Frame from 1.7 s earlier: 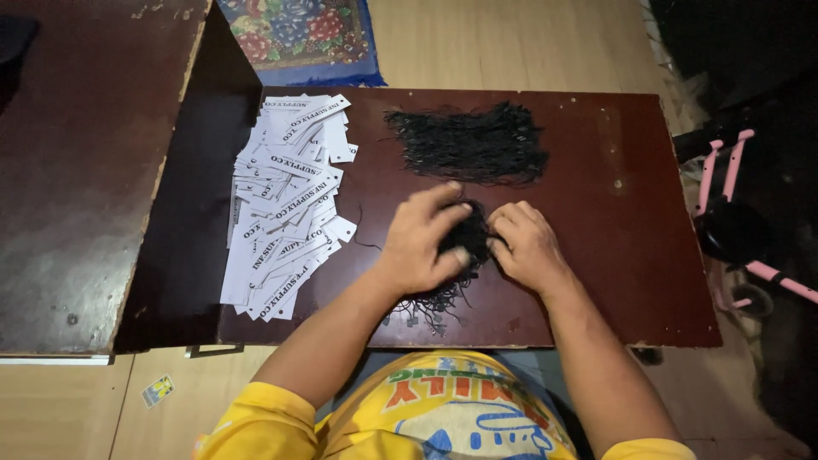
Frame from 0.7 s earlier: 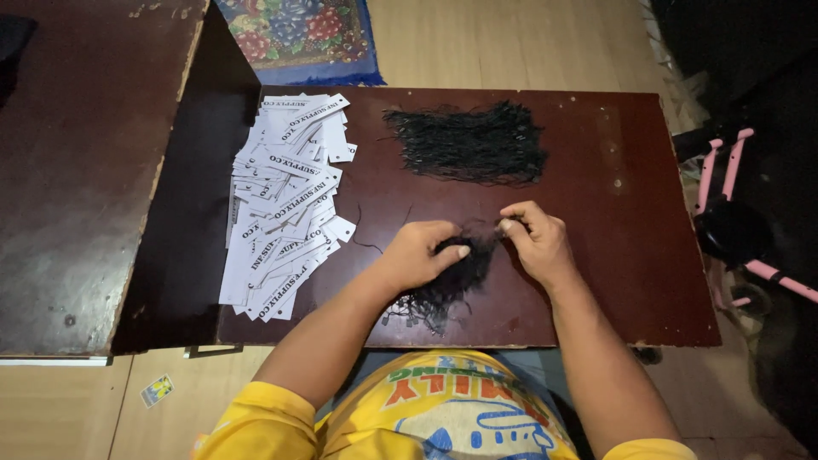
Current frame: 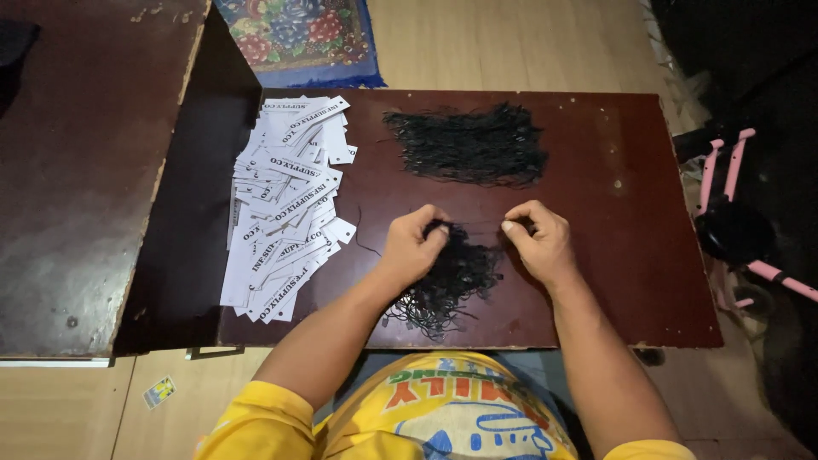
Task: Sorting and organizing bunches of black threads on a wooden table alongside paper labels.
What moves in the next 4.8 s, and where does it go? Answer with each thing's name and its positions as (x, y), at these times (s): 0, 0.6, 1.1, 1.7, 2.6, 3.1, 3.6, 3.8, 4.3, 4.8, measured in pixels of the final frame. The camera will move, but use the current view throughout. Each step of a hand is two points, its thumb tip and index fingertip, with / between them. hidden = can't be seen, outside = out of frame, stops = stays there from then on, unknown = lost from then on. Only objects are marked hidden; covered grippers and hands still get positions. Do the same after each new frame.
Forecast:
tangled bunch of black threads: (447, 277) (450, 290) (451, 300) (446, 280) stops
single black thread: (483, 226) (483, 227) (487, 222) (491, 217) (489, 210) (479, 213) (473, 208) (473, 206) (472, 201) (472, 198)
left hand: (445, 230)/(450, 222) (473, 258)/(473, 241) (492, 280)/(480, 272) (445, 220)/(448, 218) (445, 221)/(445, 222) (428, 201)/(427, 205) (410, 196)/(413, 189) stops
right hand: (508, 224)/(507, 218) (508, 219)/(507, 216) (482, 234)/(480, 231) (545, 201)/(544, 201) (548, 200)/(546, 201) (553, 198)/(552, 199) (541, 203)/(538, 197) (545, 203)/(543, 196) (535, 206)/(534, 196) (538, 207)/(536, 193)

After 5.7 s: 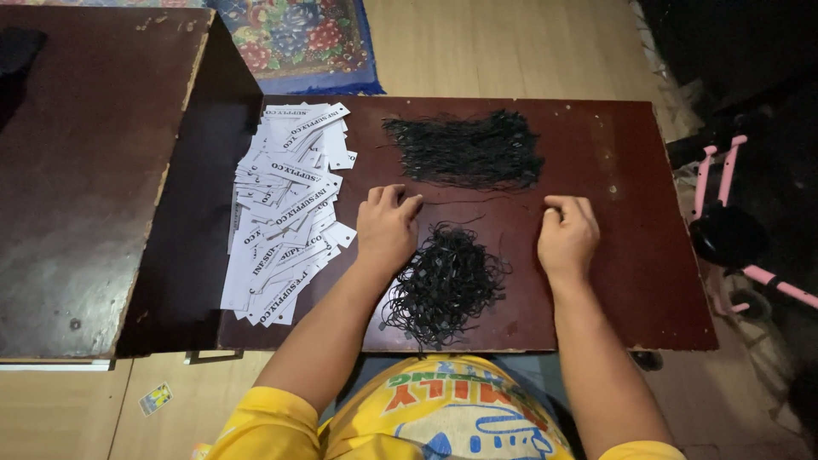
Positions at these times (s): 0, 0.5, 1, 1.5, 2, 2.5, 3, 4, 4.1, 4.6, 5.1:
left hand: (412, 216)/(419, 200) (421, 215)/(412, 195) (426, 215)/(409, 187) (451, 228)/(436, 197) (448, 225)/(442, 198) (449, 254)/(444, 243) (457, 250)/(457, 217) (448, 239)/(441, 225) (448, 239)/(440, 226) (459, 245)/(448, 202) (459, 254)/(453, 236)
right hand: (554, 212)/(548, 201) (539, 216)/(532, 210) (532, 213)/(534, 195) (498, 222)/(499, 202) (495, 228)/(491, 224) (505, 231)/(505, 232) (491, 247)/(496, 234) (499, 226)/(506, 236) (504, 225)/(511, 234) (512, 224)/(508, 219) (505, 233)/(498, 223)

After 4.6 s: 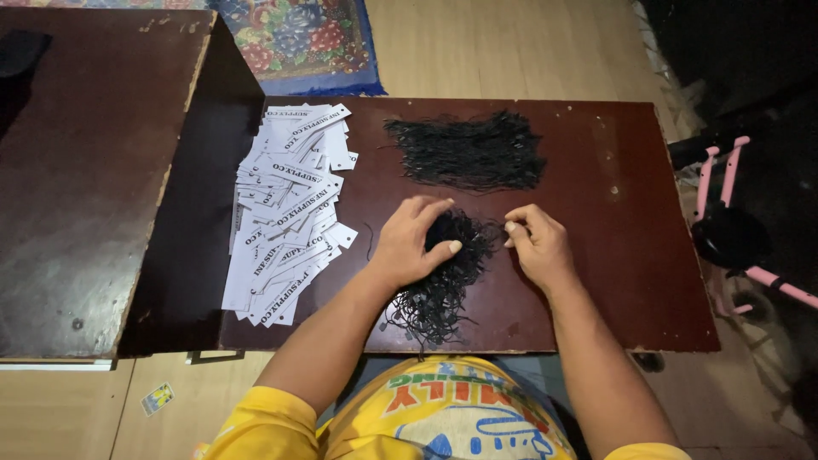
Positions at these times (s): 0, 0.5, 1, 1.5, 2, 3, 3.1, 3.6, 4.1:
tangled bunch of black threads: (442, 279) (441, 281) (443, 290) (444, 295) (445, 295) (444, 285) stops
left hand: (459, 246)/(449, 203) (460, 255)/(454, 237) (475, 268)/(465, 247) (482, 263)/(483, 228) (480, 261)/(482, 226) (446, 230)/(451, 221) (445, 230)/(450, 222) (447, 230)/(446, 224) (448, 230)/(442, 227)
right hand: (513, 225)/(509, 220) (506, 234)/(499, 224) (508, 225)/(501, 221) (506, 225)/(499, 218) (503, 228)/(494, 222) (522, 218)/(515, 205) (521, 220)/(517, 202) (500, 227)/(493, 217) (492, 231)/(494, 229)

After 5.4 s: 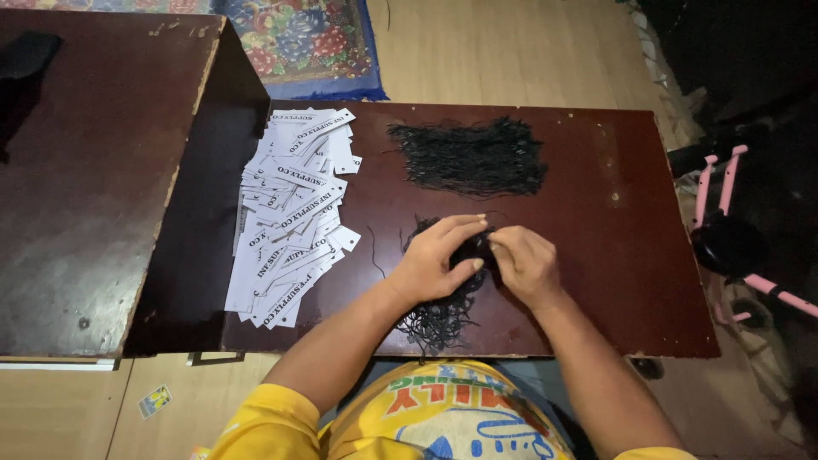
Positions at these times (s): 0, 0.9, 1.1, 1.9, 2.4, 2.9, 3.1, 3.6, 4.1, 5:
single black thread: hidden (505, 230) (499, 229) (469, 206) (467, 206) (469, 204) (469, 204) (470, 205) hidden hidden
left hand: (484, 259)/(488, 225) (464, 264)/(462, 255) (450, 237)/(448, 241) (417, 212)/(407, 208) (395, 211)/(395, 211) (412, 232)/(409, 213) (412, 229)/(407, 208) (436, 229)/(417, 204) (466, 249)/(461, 217) (485, 256)/(476, 221)
right hand: (491, 239)/(485, 238) (558, 210)/(561, 206) (544, 212)/(548, 207) (525, 214)/(527, 209) (540, 223)/(535, 214) (527, 223)/(526, 213) (527, 225)/(528, 213) (525, 224)/(529, 209) (476, 246)/(474, 214) (517, 226)/(509, 215)

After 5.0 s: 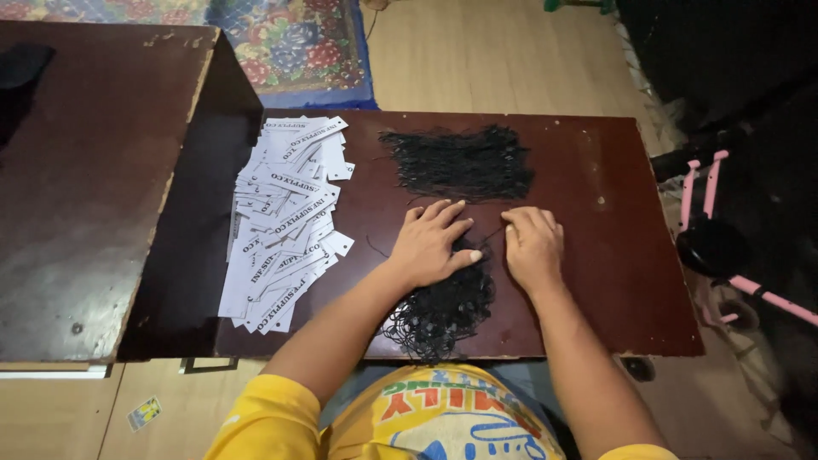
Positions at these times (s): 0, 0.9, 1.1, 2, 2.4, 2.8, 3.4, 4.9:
single black thread: (491, 235) (470, 198) (455, 195) (462, 202) (462, 200) (462, 199) (462, 196) hidden
left hand: (479, 258)/(469, 224) (423, 219)/(419, 201) (402, 212)/(400, 197) (412, 219)/(405, 196) (412, 220)/(405, 197) (411, 220)/(405, 197) (412, 221)/(404, 188) (452, 245)/(443, 230)
right hand: (509, 229)/(502, 218) (527, 224)/(525, 214) (513, 224)/(509, 209) (513, 227)/(517, 212) (511, 227)/(518, 210) (511, 226)/(519, 207) (514, 225)/(520, 203) (484, 240)/(483, 238)

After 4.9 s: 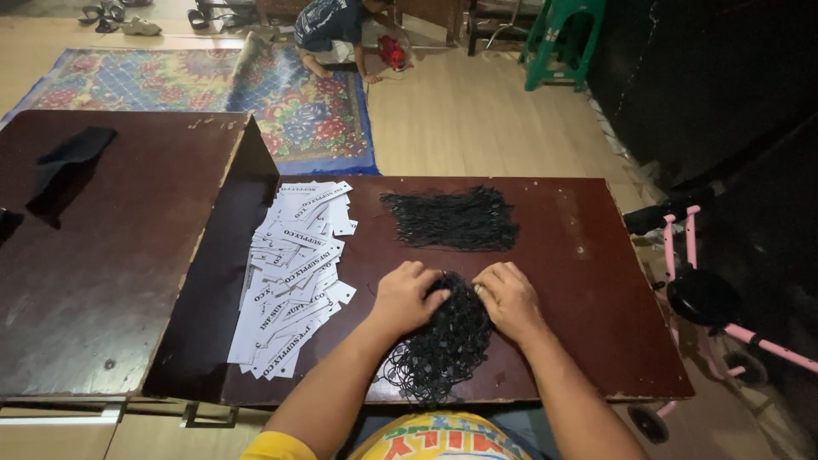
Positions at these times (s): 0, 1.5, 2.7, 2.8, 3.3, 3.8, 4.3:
left hand: (448, 292)/(439, 278) (435, 285)/(421, 287) stops
right hand: (477, 287)/(476, 285) (472, 292)/(468, 286) (471, 304)/(472, 299) (472, 302)/(470, 297) (471, 304)/(471, 297) (482, 291)/(479, 287) (494, 281)/(484, 274)

